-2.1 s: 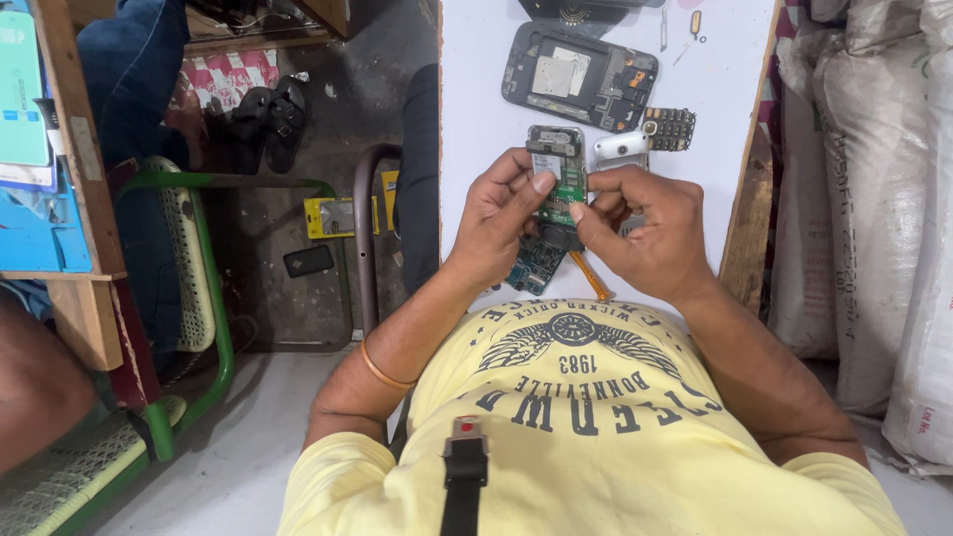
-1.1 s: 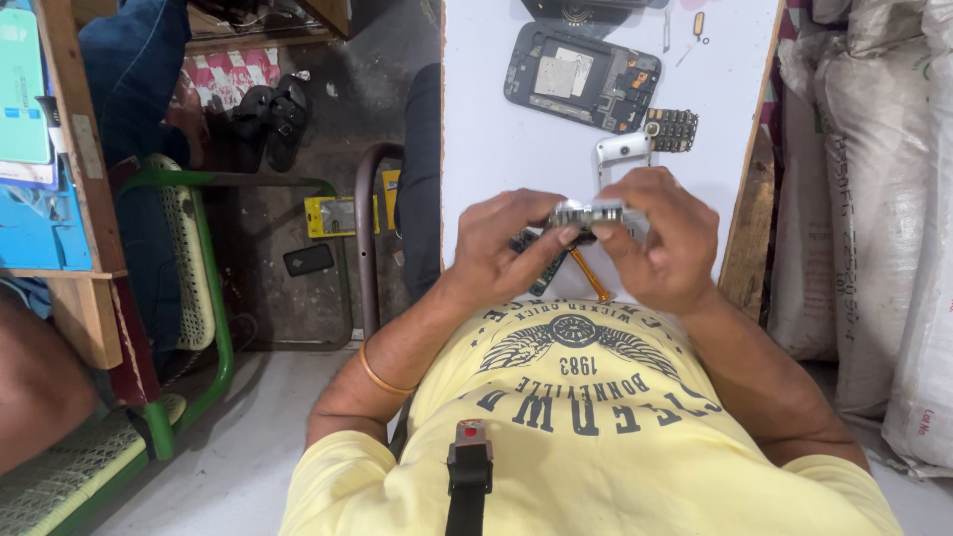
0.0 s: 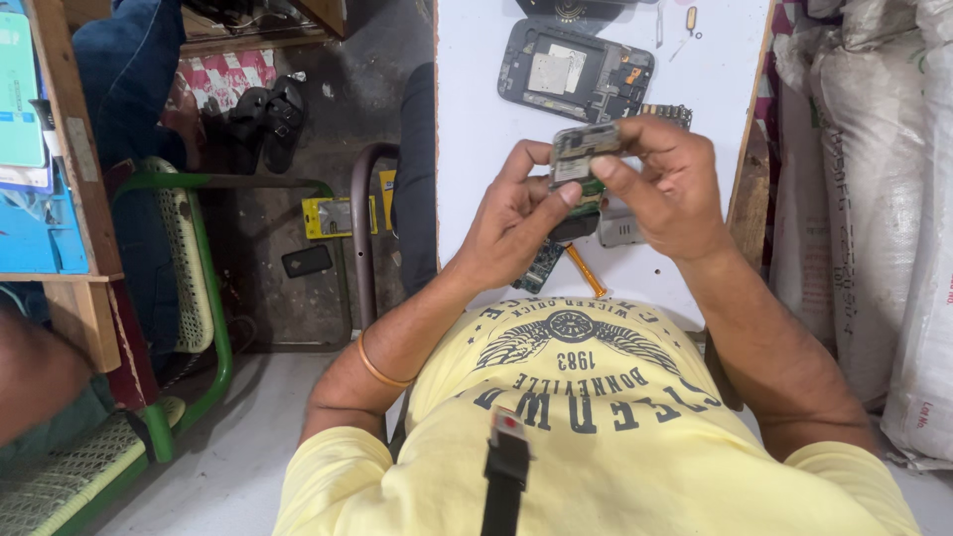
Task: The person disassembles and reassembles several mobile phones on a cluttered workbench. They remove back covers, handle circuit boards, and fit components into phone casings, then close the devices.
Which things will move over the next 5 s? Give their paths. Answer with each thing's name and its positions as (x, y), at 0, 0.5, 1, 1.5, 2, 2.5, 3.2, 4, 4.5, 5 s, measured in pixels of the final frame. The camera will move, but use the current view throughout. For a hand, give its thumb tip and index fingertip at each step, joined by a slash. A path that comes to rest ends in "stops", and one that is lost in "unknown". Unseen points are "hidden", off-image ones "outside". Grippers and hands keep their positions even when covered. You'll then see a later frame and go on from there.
keypad phone body with green circuit board: (581, 179) (492, 151) (519, 154) (545, 141) (549, 145) (550, 145) (560, 137) (535, 142) (517, 153) (519, 147)
white phone back housing: (621, 188) (621, 188) (624, 184) (584, 147) (592, 138) (651, 129) (557, 136) (528, 140) (510, 152) (513, 145)
left hand: (569, 192)/(572, 167) (486, 147)/(481, 135) (511, 146)/(507, 136) (513, 139)/(536, 104) (504, 142)/(537, 100) (499, 145)/(535, 99) (515, 156)/(535, 105) (512, 149)/(520, 96) (461, 129)/(532, 115) (475, 127)/(526, 110)
right hand: (600, 163)/(594, 141) (599, 206)/(650, 126) (611, 219)/(639, 161) (575, 193)/(615, 124) (583, 190)/(635, 115) (702, 152)/(658, 103) (553, 188)/(589, 126) (572, 191)/(590, 144) (554, 212)/(577, 163) (559, 210)/(565, 167)

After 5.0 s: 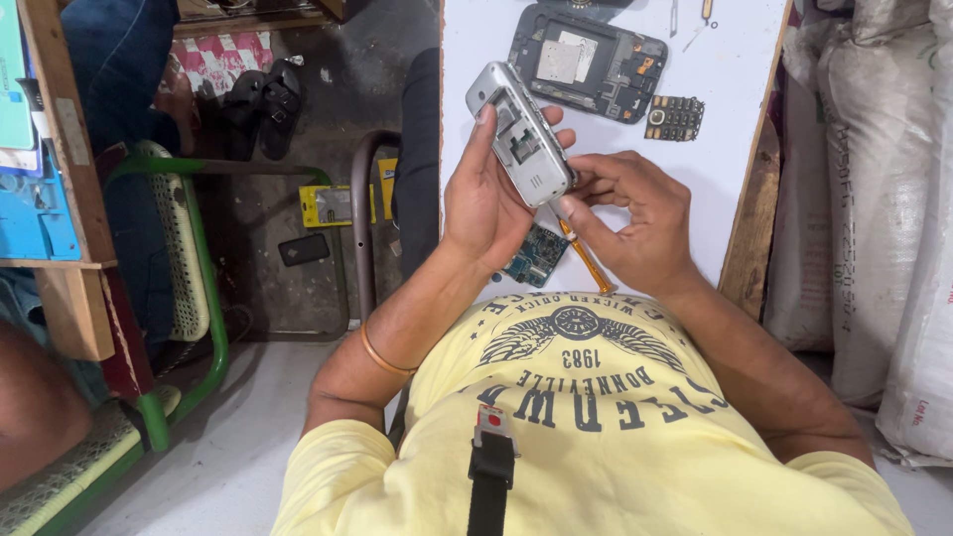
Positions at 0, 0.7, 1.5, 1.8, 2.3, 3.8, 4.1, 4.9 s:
keypad phone body with green circuit board: (524, 137) (527, 129) (525, 118) (530, 121) (520, 116) (557, 125) (571, 129) (582, 136)
white phone back housing: (520, 134) (526, 126) (523, 115) (528, 118) (518, 113) (573, 114) (611, 119) (605, 123)
left hand: (479, 115)/(532, 99) (483, 110)/(542, 81) (481, 98)/(545, 78) (488, 101)/(544, 75) (532, 113)/(528, 76) (530, 126)/(541, 66) (555, 146)/(556, 70) (559, 146)/(570, 75)
right hand: (564, 202)/(571, 158) (578, 194)/(579, 180) (571, 197)/(574, 176) (576, 192)/(583, 177) (570, 199)/(588, 156) (589, 185)/(609, 104) (613, 190)/(635, 105) (621, 205)/(640, 130)

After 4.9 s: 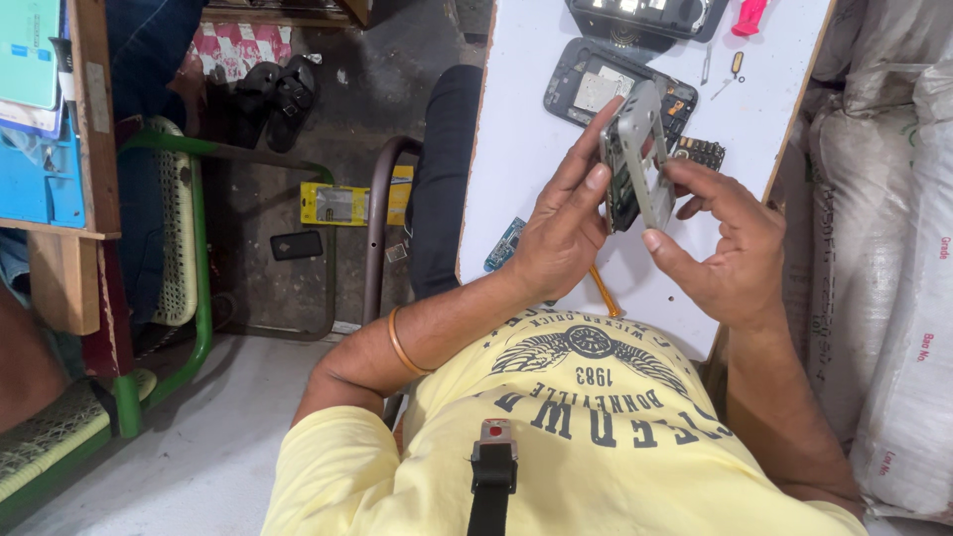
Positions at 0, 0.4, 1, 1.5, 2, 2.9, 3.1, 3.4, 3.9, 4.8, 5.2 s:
keypad phone body with green circuit board: (619, 164) (607, 160) (588, 151) (600, 151) (596, 151) (599, 157) (594, 157) (594, 153) (586, 155) (602, 155) (592, 155)
white phone back housing: (642, 155) (622, 153) (650, 137) (607, 145) (604, 146) (630, 140) (613, 143) (598, 149) (630, 133) (604, 151) (590, 152)
left hand: (599, 170)/(613, 107) (584, 157)/(602, 107) (571, 148)/(597, 119) (558, 146)/(608, 118) (560, 145)/(601, 109) (574, 147)/(602, 109) (574, 148)/(603, 108) (579, 149)/(598, 104) (546, 135)/(611, 121) (570, 143)/(611, 123) (574, 146)/(598, 116)
right hand: (647, 233)/(674, 166) (625, 226)/(662, 159) (637, 211)/(677, 153) (604, 218)/(639, 160) (603, 219)/(642, 144) (636, 208)/(658, 143) (608, 220)/(646, 150) (583, 228)/(626, 160) (653, 192)/(668, 143) (592, 222)/(640, 166) (590, 230)/(632, 170)

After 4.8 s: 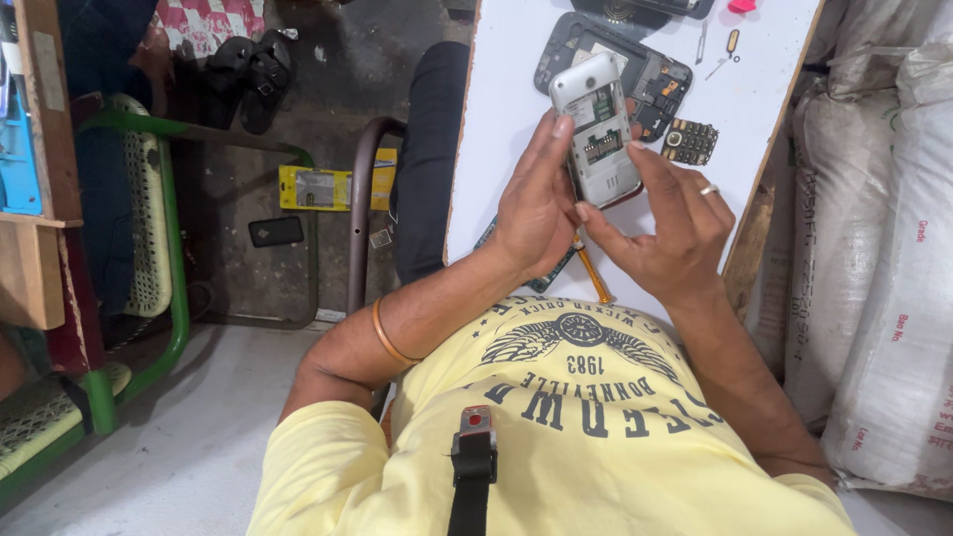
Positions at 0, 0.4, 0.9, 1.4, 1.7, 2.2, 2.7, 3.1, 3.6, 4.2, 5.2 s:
keypad phone body with green circuit board: (594, 136) (584, 135) (596, 148) (609, 198) (609, 228) (607, 254) (616, 218) (615, 205) (606, 210) (607, 215) (615, 213)
white phone back housing: (597, 131) (583, 132) (596, 147) (609, 213) (601, 241) (607, 264) (625, 224) (630, 203) (631, 213) (626, 208) (619, 219)
left hand: (561, 122)/(603, 102) (565, 126)/(590, 95) (571, 132)/(608, 108) (586, 216)/(616, 175) (586, 235)/(605, 206) (605, 292)/(621, 239) (594, 261)/(627, 201) (595, 231)/(621, 174) (606, 214)/(609, 143) (606, 258)/(610, 189) (611, 243)/(634, 185)
right hand: (584, 205)/(634, 147) (581, 214)/(626, 151) (623, 198)/(629, 165) (598, 251)/(612, 213) (608, 275)/(636, 217) (613, 280)/(639, 241) (625, 248)/(664, 193) (605, 233)/(650, 160) (630, 190)/(636, 137) (622, 246)/(645, 185) (652, 208)/(658, 161)

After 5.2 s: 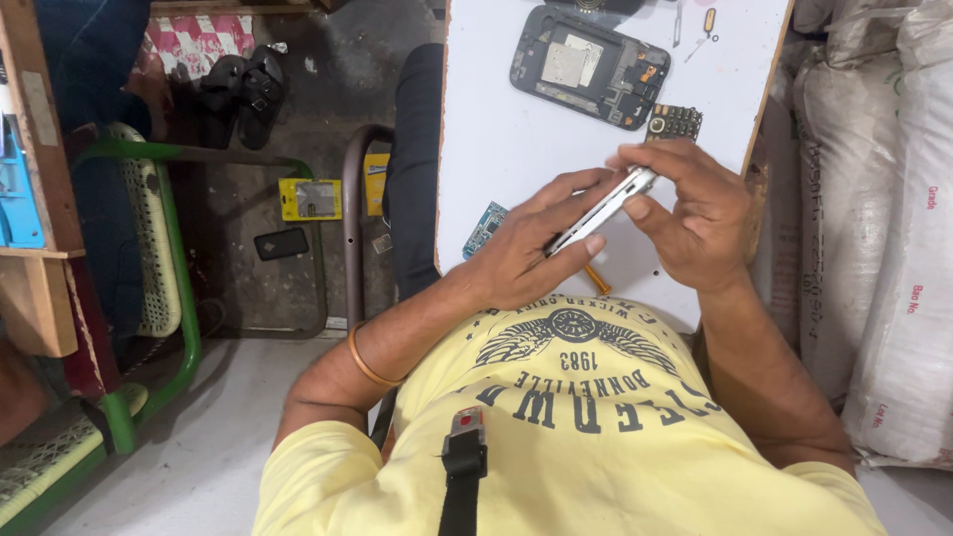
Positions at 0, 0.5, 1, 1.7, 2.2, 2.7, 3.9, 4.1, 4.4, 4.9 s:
keypad phone body with green circuit board: (597, 208) (598, 232) (586, 223) (610, 234) (595, 230) (615, 232) (577, 207) (573, 217) (598, 228) (607, 227)
white phone back housing: (602, 214) (600, 238) (586, 215) (610, 238) (595, 236) (615, 238) (579, 219) (573, 228) (596, 246) (611, 257)
left hand: (595, 238)/(615, 179) (587, 264)/(592, 219) (536, 164)/(568, 169) (574, 254)/(583, 222) (556, 247)/(570, 221) (579, 250)/(586, 221) (563, 174)/(586, 155) (556, 176)/(591, 194) (576, 271)/(590, 226) (594, 287)/(601, 243)
right hand: (632, 201)/(637, 153) (652, 233)/(647, 210) (596, 252)/(613, 208) (627, 244)/(630, 220) (649, 248)/(636, 217) (611, 249)/(619, 215) (575, 243)/(574, 222) (587, 246)/(594, 223) (624, 252)/(626, 221) (626, 280)/(618, 248)

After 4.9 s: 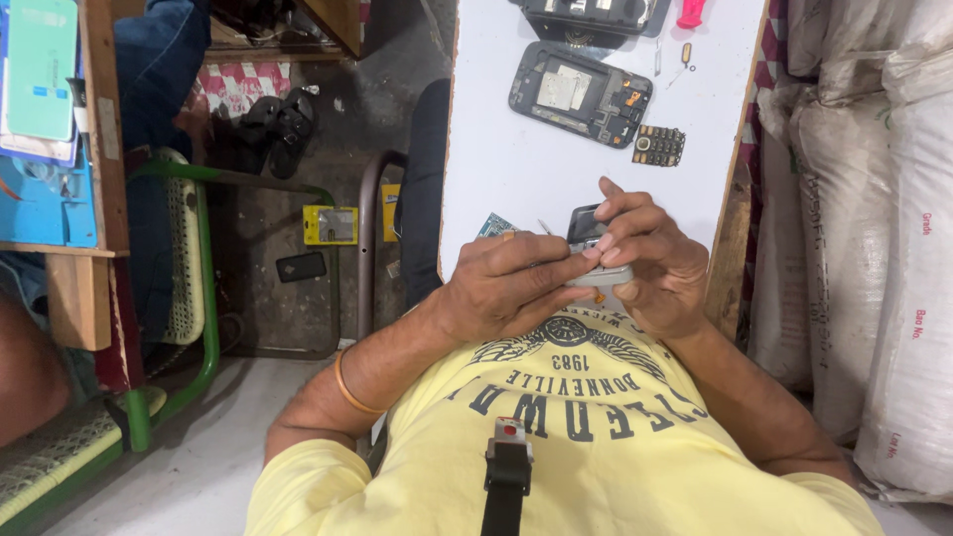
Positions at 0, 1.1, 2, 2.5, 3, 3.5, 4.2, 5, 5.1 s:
keypad phone body with green circuit board: (597, 246) (541, 209) (591, 243) (561, 219) (563, 211) (592, 204) (596, 196) (568, 228) (573, 227)
white phone back housing: (602, 272) (542, 203) (591, 246) (564, 214) (563, 213) (592, 206) (596, 191) (562, 210) (567, 207)
left hand: (587, 300)/(592, 259) (535, 203)/(507, 138) (558, 241)/(586, 220) (509, 196)/(533, 172) (558, 230)/(555, 199) (555, 215)/(564, 196) (552, 216)/(559, 182) (555, 230)/(564, 215) (559, 224)/(568, 213)
right hand: (616, 294)/(608, 265) (579, 240)/(586, 209) (582, 263)/(606, 235) (566, 260)/(586, 216) (590, 232)/(596, 213) (617, 212)/(611, 186) (620, 211)/(630, 172) (575, 195)/(584, 184) (580, 190)/(585, 178)

